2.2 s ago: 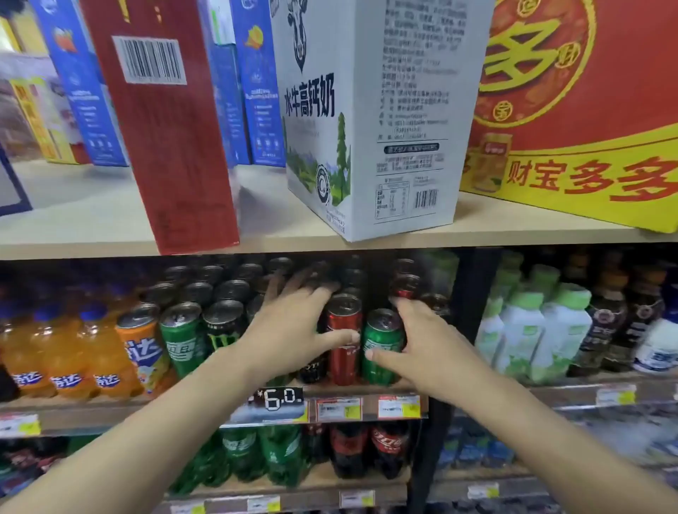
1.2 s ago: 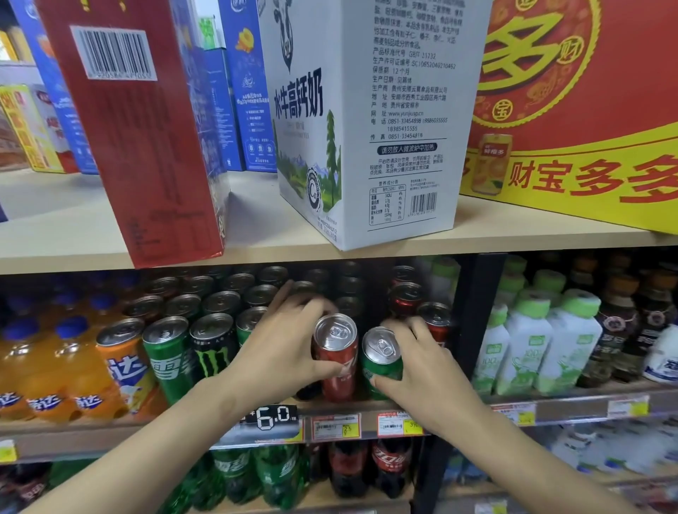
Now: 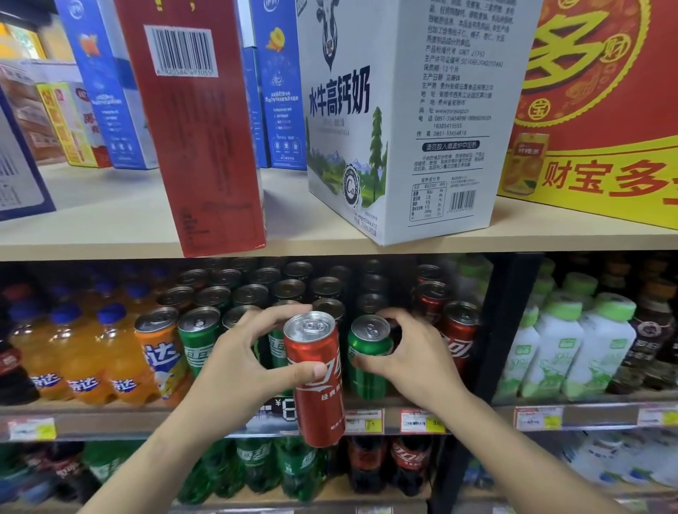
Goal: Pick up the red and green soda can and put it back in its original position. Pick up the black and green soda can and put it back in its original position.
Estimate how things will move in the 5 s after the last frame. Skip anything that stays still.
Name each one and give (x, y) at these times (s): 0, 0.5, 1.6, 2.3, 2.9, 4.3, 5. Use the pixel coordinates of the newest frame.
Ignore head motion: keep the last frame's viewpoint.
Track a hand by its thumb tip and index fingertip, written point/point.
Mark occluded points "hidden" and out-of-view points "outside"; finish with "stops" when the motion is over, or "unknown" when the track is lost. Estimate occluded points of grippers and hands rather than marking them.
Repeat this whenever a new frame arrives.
red Coca-Cola can: (316, 378) (319, 384) (408, 353) (415, 344) (415, 348) (416, 339) (416, 339)
short green Sprite can: (370, 356) (368, 357) (366, 369) stops
black Monster Energy can: (239, 323) (239, 323) (239, 323) (239, 323) (239, 323) (239, 323) (241, 349)
left hand: (323, 375)/(313, 309) (328, 382)/(316, 313) (428, 347)/(411, 293) (435, 340)/(418, 300) (434, 348)/(413, 284) (254, 335)/(242, 285) (261, 347)/(243, 302)
right hand: (350, 359)/(372, 318) (348, 361)/(372, 321) (473, 351)/(481, 317) (524, 369)/(512, 347) (487, 370)/(481, 337) (303, 333)/(322, 289) (265, 337)/(293, 302)

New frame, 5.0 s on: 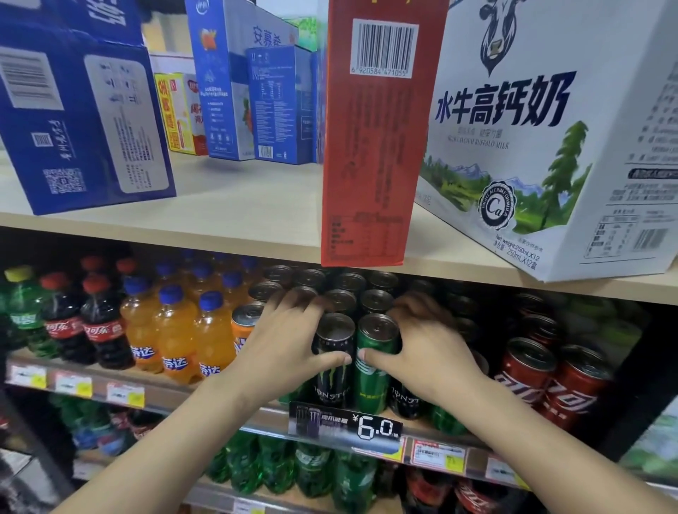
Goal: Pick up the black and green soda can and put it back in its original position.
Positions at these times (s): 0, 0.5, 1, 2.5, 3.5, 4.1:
black Monster Energy can: (334, 359) (330, 366) (330, 442) (253, 425) (270, 432) (323, 394)
tall green Sprite can: (375, 362) (384, 370) (423, 451) (329, 360) (329, 364) (358, 382)
left hand: (354, 361)/(334, 308) (349, 367)/(333, 313) (332, 371)/(334, 342) (250, 364)/(254, 341) (270, 373)/(267, 345) (334, 354)/(322, 320)
right hand: (357, 350)/(382, 316) (368, 362)/(388, 316) (431, 380)/(424, 365) (318, 341)/(341, 313) (328, 351)/(339, 316) (427, 338)/(424, 313)

